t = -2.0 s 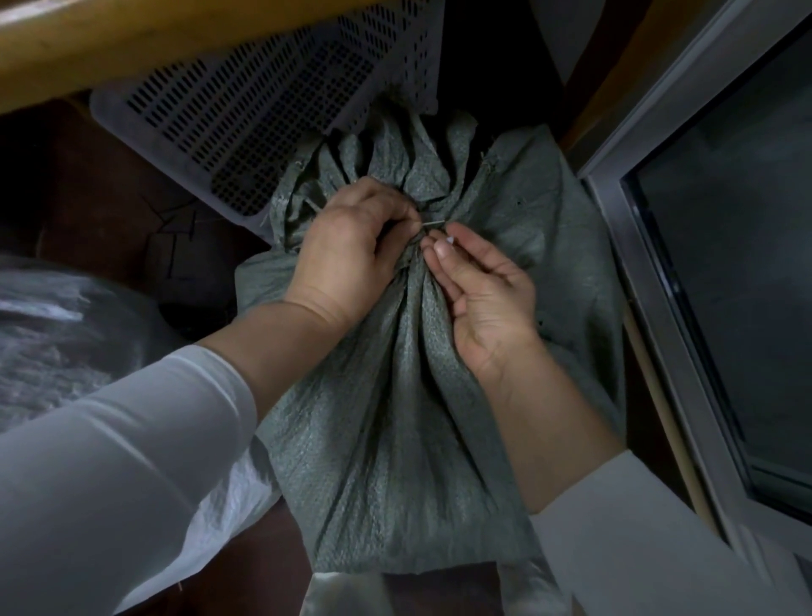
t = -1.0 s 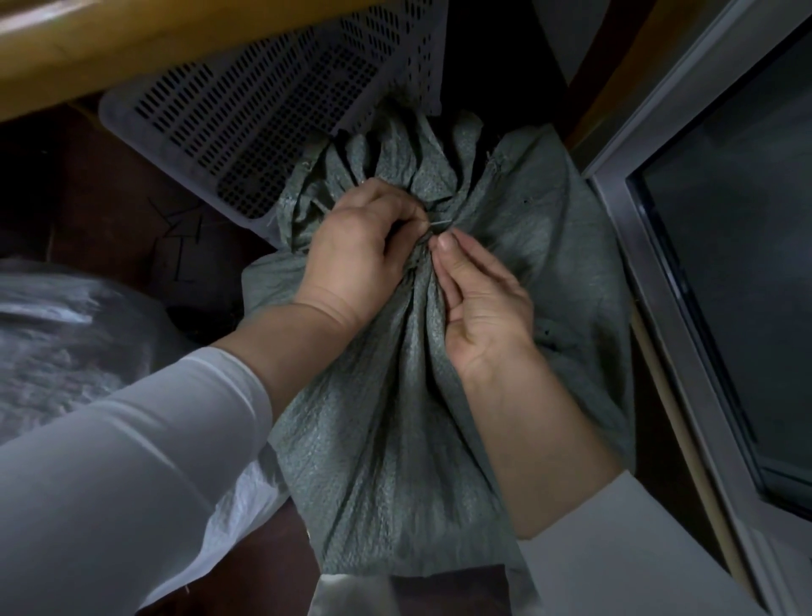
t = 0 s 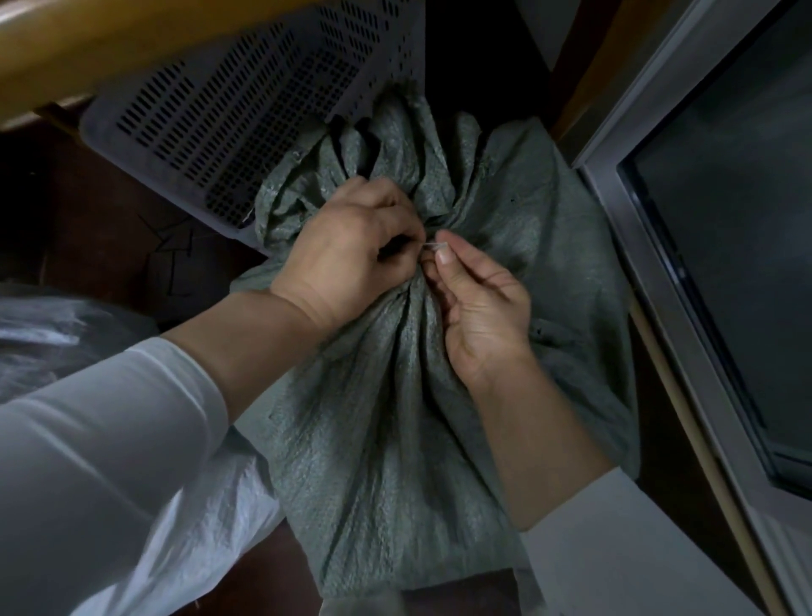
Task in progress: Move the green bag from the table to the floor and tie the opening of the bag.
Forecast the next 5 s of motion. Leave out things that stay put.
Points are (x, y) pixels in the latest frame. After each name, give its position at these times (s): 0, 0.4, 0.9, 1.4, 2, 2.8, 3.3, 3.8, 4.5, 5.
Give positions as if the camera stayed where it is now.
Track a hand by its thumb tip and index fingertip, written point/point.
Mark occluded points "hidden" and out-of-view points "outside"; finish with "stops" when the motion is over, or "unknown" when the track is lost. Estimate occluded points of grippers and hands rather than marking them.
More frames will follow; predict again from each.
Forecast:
left hand: (418, 237)/(416, 237) (421, 241)/(420, 237) (425, 240)/(418, 237) (425, 240)/(420, 236) (434, 240)/(424, 238) (434, 241)/(428, 240) (436, 243)/(427, 241) (437, 244)/(427, 235) (424, 234)/(427, 234) (428, 233)/(429, 237)
right hand: (431, 252)/(434, 234) (435, 251)/(435, 235) (437, 253)/(436, 241) (440, 253)/(438, 236) (445, 252)/(470, 218) (436, 261)/(461, 217) (436, 254)/(443, 249) (435, 249)/(439, 241) (436, 252)/(438, 241) (437, 258)/(441, 250)

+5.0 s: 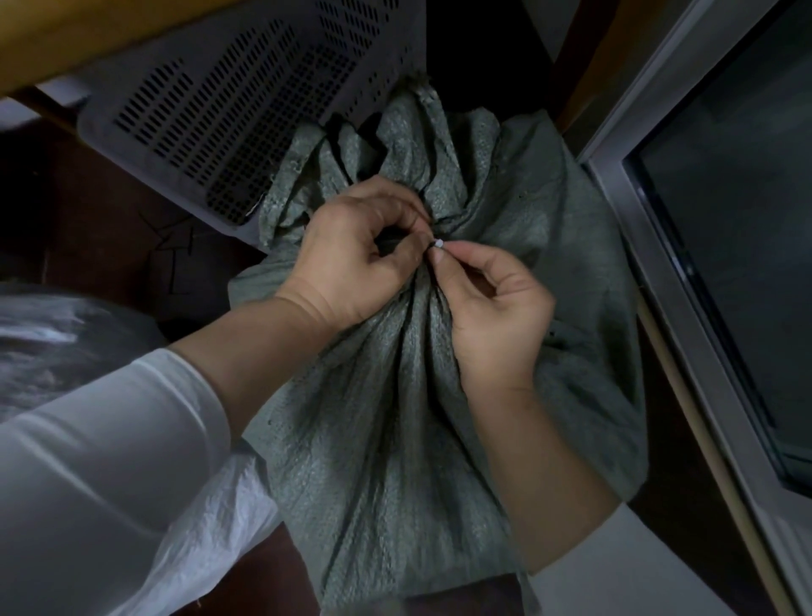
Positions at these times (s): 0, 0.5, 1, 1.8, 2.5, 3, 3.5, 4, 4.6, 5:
white zip tie: (438, 243) (437, 244) (438, 246) (431, 247) (436, 245) (436, 245) (421, 245) (431, 250) (447, 247) (435, 251)
left hand: (425, 227)/(427, 232) (423, 232)/(426, 236) (427, 235)/(429, 239) (426, 242)/(422, 246) (428, 244)/(427, 248) (436, 246)/(429, 251) (405, 240)/(396, 201) (424, 248)/(418, 215) (439, 247)/(436, 225) (432, 253)/(432, 223)
right hand: (435, 253)/(439, 246) (442, 245)/(444, 242) (444, 245)/(440, 239) (440, 248)/(445, 245) (436, 246)/(437, 243) (434, 251)/(433, 248) (426, 249)/(430, 244) (434, 256)/(435, 251) (441, 250)/(454, 253) (433, 256)/(448, 261)

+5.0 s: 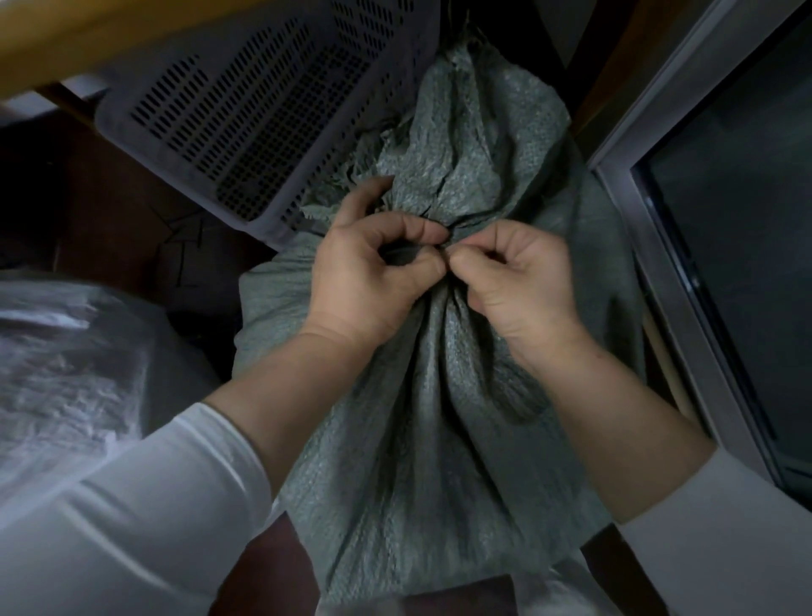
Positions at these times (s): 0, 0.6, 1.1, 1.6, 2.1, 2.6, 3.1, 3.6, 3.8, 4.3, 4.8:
green woven sack: (441, 366) (451, 369) (450, 368) (441, 362) (436, 357) (432, 354) (428, 351) (429, 363) (422, 376) (428, 376) (419, 380)
white zip tie: (444, 250) (441, 254) (437, 258) (419, 251) (426, 251) (416, 252) (411, 247) (415, 251) (383, 259) (415, 264) (416, 287)
left hand: (441, 252)/(443, 222) (442, 257)/(445, 226) (455, 272)/(439, 234) (431, 258)/(419, 235) (437, 259)/(431, 231) (420, 249)/(428, 235) (432, 256)/(424, 231) (425, 259)/(425, 234) (424, 264)/(408, 253) (423, 264)/(413, 252) (426, 294)/(390, 266)
right hand: (442, 255)/(457, 260) (447, 260)/(446, 279) (439, 266)/(456, 288) (442, 263)/(448, 283) (437, 250)/(453, 274) (420, 250)/(439, 267) (430, 250)/(433, 267) (427, 251)/(435, 268) (388, 261)/(398, 280) (403, 285)/(429, 290) (440, 304)/(449, 308)

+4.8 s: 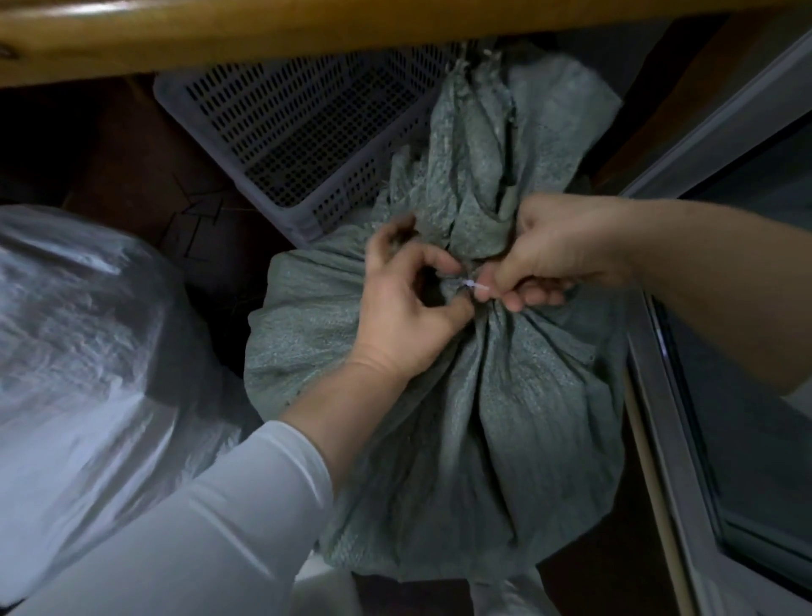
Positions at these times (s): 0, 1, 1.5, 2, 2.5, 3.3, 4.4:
green woven sack: (459, 362) (482, 371) (479, 356) (478, 361) (461, 394) (444, 386) (434, 369)
white zip tie: (471, 283) hidden hidden (486, 269) (498, 285) (514, 308) hidden
left hand: (477, 291)/(452, 262) (473, 300)/(471, 298) (474, 267)/(469, 263) (463, 263)/(476, 272) (507, 284)/(505, 280) (514, 311)/(516, 305) (259, 108)/(288, 83)
right hand: (486, 301)/(497, 304) (473, 308)/(484, 318) (462, 254)/(490, 268) (513, 310)/(464, 248) (542, 335)/(540, 320) (517, 347)/(535, 311) (353, 83)/(336, 67)

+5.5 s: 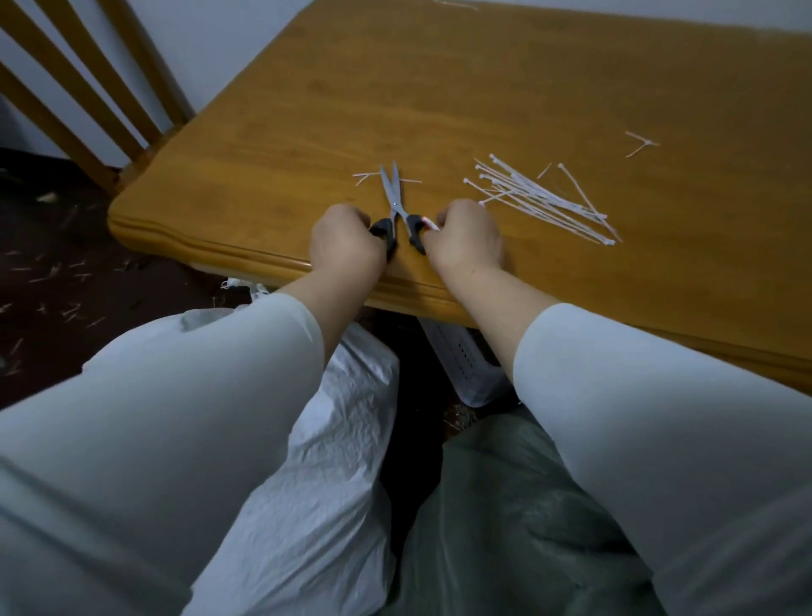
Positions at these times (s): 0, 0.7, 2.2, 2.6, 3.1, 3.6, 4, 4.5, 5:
white zip tie: hidden hidden (715, 528) (727, 532) (736, 540) hidden hidden hidden hidden
black-handled scissors: (398, 216) (768, 459) outside outside outside outside (655, 321) (516, 227) (518, 238)
short white zip tie tail: hidden hidden hidden hidden hidden hidden (542, 318) (440, 206) (440, 206)
left hand: (374, 233)/(374, 231) (659, 465)/(656, 439) (702, 514)/(699, 523) (711, 521)/(718, 532) (713, 531)/(736, 550) (687, 505)/(708, 527) (546, 327)/(558, 331) (447, 229)/(445, 228) (510, 331)/(523, 282)
right hand: (432, 221)/(438, 221) (720, 472)/(733, 497) outside outside outside outside (633, 371)/(656, 365) (513, 251)/(545, 238) (631, 254)/(635, 279)

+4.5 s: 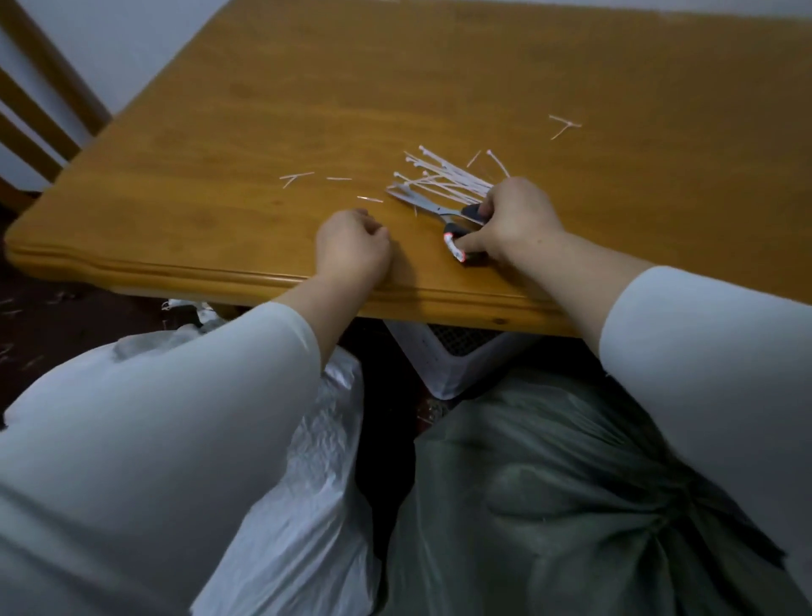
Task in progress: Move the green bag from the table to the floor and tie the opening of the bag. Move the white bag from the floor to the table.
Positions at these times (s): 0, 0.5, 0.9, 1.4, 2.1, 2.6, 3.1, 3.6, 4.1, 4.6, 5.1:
green woven sack: (577, 514) (577, 514) (577, 514) (597, 545) (588, 539) (601, 560) outside outside hidden hidden hidden
left hand: (378, 224)/(378, 224) (447, 321)/(455, 270) (668, 524)/(637, 484) (631, 530)/(608, 502) (526, 520)/(463, 495) (525, 540)/(497, 559) outside outside unknown
right hand: (446, 241)/(477, 225) (548, 232)/(558, 256) (721, 527)/(711, 486) (684, 479)/(678, 469) (686, 470)/(684, 478) (754, 533)/(740, 530) outside outside unknown

